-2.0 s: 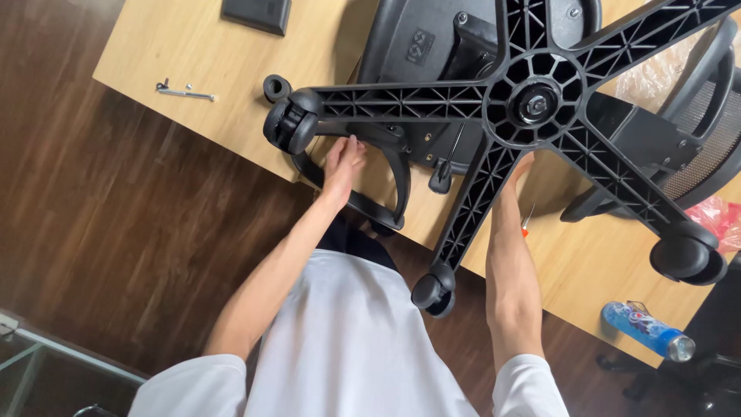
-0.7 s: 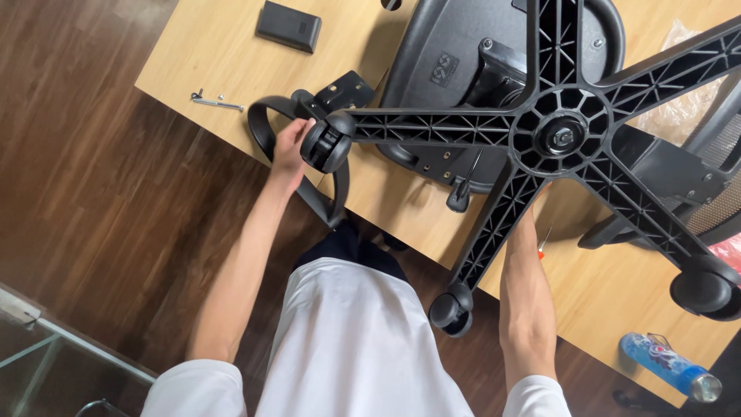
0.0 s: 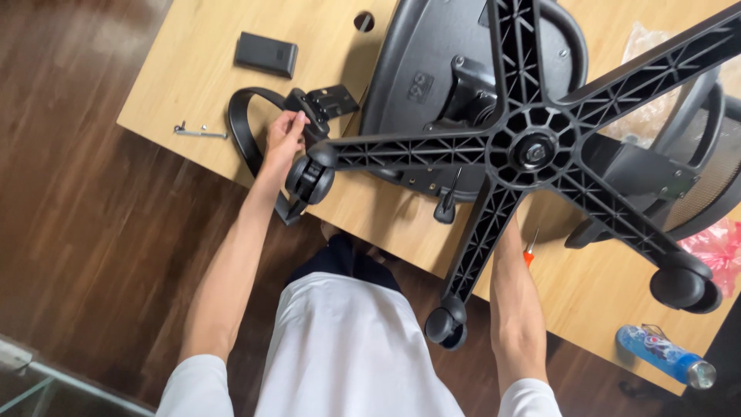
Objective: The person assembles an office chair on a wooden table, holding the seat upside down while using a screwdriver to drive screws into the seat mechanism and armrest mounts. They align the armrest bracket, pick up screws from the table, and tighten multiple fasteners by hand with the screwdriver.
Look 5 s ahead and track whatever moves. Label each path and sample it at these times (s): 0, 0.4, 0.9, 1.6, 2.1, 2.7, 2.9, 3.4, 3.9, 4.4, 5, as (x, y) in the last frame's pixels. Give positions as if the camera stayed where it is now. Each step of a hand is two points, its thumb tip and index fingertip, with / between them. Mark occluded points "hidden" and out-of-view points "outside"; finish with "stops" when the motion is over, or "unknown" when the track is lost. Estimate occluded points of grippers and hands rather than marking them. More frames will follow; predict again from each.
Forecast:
black office chair with wheeled base: (480, 104) (470, 113) (469, 110) (472, 101) (471, 98) (461, 121) (467, 119) (470, 115) (479, 101) (476, 108) (473, 115)
black loop armrest with bracket: (281, 139) (274, 150) (275, 143) (262, 142) stops
left hand: (303, 114)/(307, 123) (308, 122)/(311, 130) (324, 137)/(317, 142) (414, 200)/(415, 162) (362, 165)/(364, 167) (337, 176)/(335, 173) (333, 177)/(336, 174) (336, 179)/(344, 179) (331, 171)/(339, 177) (321, 172)/(330, 177) (317, 170)/(326, 177)
right hand: (526, 155)/(518, 151) (561, 161)/(553, 154) (514, 164)/(508, 157) (508, 173)/(494, 166) (473, 201)/(460, 197) (459, 319)/(446, 310) (471, 316)/(461, 312) (508, 199)/(501, 199) (523, 177)/(507, 185) (507, 204)/(502, 203) (479, 226)/(473, 206)

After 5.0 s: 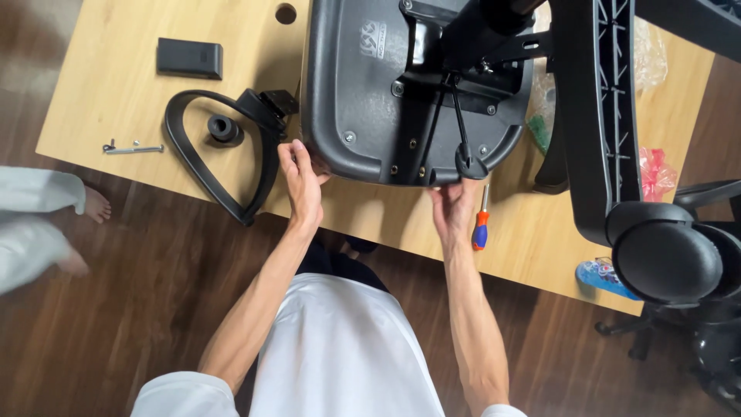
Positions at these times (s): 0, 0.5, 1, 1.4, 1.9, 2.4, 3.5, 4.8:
black loop armrest with bracket: (227, 144) (227, 144) (227, 144) (227, 144) (227, 144) (239, 142) (340, 216) (404, 198)
left hand: (295, 144)/(306, 151) (306, 152)/(314, 161) (322, 161)/(320, 153) (382, 139)/(384, 131) (260, 87)/(259, 83) (293, 100)/(289, 91) (332, 170)/(321, 175) (415, 183)/(406, 179)
right hand: (476, 168)/(464, 150) (466, 155)/(464, 147) (475, 155)/(467, 146) (474, 154)/(460, 151) (484, 156)/(476, 148) (493, 154)/(483, 149) (481, 149)/(465, 143) (483, 153)/(462, 153)

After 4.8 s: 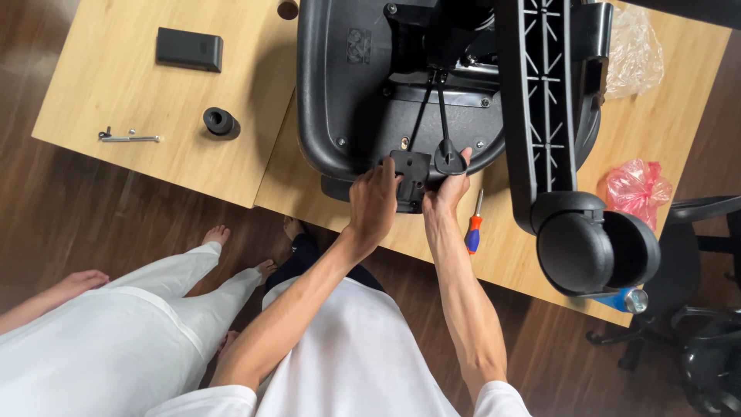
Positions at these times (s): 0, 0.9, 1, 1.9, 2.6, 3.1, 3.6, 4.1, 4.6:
small black screw: hidden hidden (405, 142) hidden (276, 139) stops
left hand: (399, 174)/(390, 170) (407, 149)/(403, 143) (407, 151)/(407, 145) (405, 146)/(401, 143) (337, 154)/(306, 135) (346, 154)/(323, 148) (343, 148)/(315, 145) stops
right hand: (471, 150)/(451, 150) (472, 149)/(449, 157) (474, 150)/(450, 155) (474, 150)/(450, 154) (474, 150)/(450, 155) (473, 150)/(449, 150) (467, 151)/(445, 153) (423, 166)/(431, 171) (432, 179)/(477, 174)

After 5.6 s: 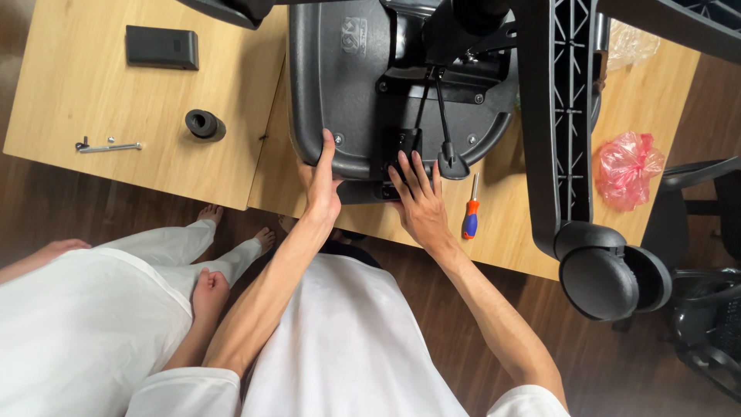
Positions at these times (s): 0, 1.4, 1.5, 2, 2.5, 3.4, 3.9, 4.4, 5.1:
black office chair with wheeled base: (438, 46) (441, 49) (438, 50) (426, 50) (427, 56) (426, 52) (428, 55) (427, 61) (427, 65)
left hand: (328, 136)/(312, 135) (335, 146)/(326, 139) (332, 151)/(331, 141) (347, 170)/(322, 147) (335, 159)/(342, 152) (347, 154)/(338, 148) (346, 154)/(331, 146) (345, 155)/(333, 149) (357, 160)/(341, 149)
right hand: (391, 203)/(392, 168) (398, 201)/(464, 158) (398, 202)/(463, 158) (397, 199)/(446, 168) (398, 202)/(452, 169) (391, 200)/(466, 169) (389, 198)/(456, 174) (389, 205)/(403, 167) (390, 204)/(405, 170)

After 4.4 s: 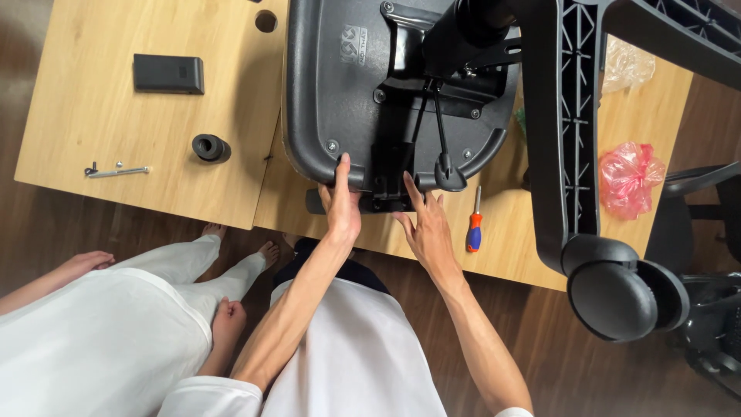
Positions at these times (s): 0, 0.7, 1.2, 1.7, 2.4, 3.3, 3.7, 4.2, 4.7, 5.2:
black office chair with wheeled base: (434, 58) (435, 62) (437, 65) (440, 69) (435, 64) (437, 61) (427, 52) (387, 57) (337, 60) (332, 42)
black loop armrest with bracket: (384, 196) (386, 195) (388, 195) (386, 196) (388, 198) (385, 200) (378, 192) (350, 191) (317, 192) (315, 167)
left hand: (344, 160)/(331, 154) (358, 166)/(340, 154) (370, 166)/(321, 160) (359, 159)/(321, 160) (344, 155)/(321, 156) (346, 147)/(346, 150) (153, 231)/(206, 209) (58, 270)/(122, 239) outside/(2, 349) (15, 381)/(32, 399)
right hand: (393, 215)/(409, 173) (394, 215)/(410, 177) (395, 213)/(413, 175) (393, 214)/(411, 178) (394, 216)/(417, 177) (392, 217)/(439, 187) (399, 212)/(434, 184) (200, 187)/(199, 168) (220, 185)/(220, 170) (243, 161)/(245, 145)

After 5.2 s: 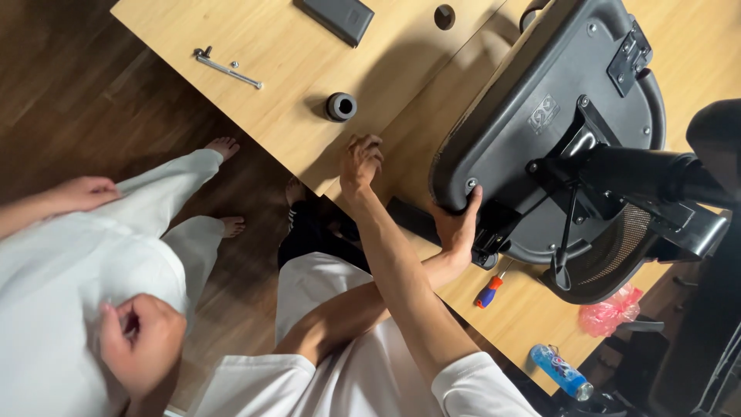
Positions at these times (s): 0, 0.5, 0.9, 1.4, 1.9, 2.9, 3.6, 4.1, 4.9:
black office chair with wheeled base: (581, 168) (588, 170) (609, 175) (605, 188) (601, 186) (598, 187) (614, 207) stops
black loop armrest with bracket: (480, 241) (479, 243) (485, 249) (477, 257) (482, 257) (476, 261) (494, 279) (494, 278) (492, 273)
orange and blue screwdriver: (494, 284) (494, 284) (494, 284) (494, 284) (494, 284) (494, 284) (496, 295) (484, 286) (501, 298)
left hand: (91, 305)/(108, 334) (63, 337)/(83, 359) (79, 289)/(92, 312) (131, 274)/(143, 291) (152, 271)/(168, 286) (158, 265)/(174, 276) (503, 224)/(465, 215) stops
right hand: (356, 151)/(367, 139) (356, 156)/(356, 155) (439, 281)/(439, 265) (542, 295)/(548, 294) (543, 282)/(550, 282) (540, 278)/(557, 283) (514, 317)/(538, 324) (492, 307)/(504, 313) (553, 377)/(581, 369)

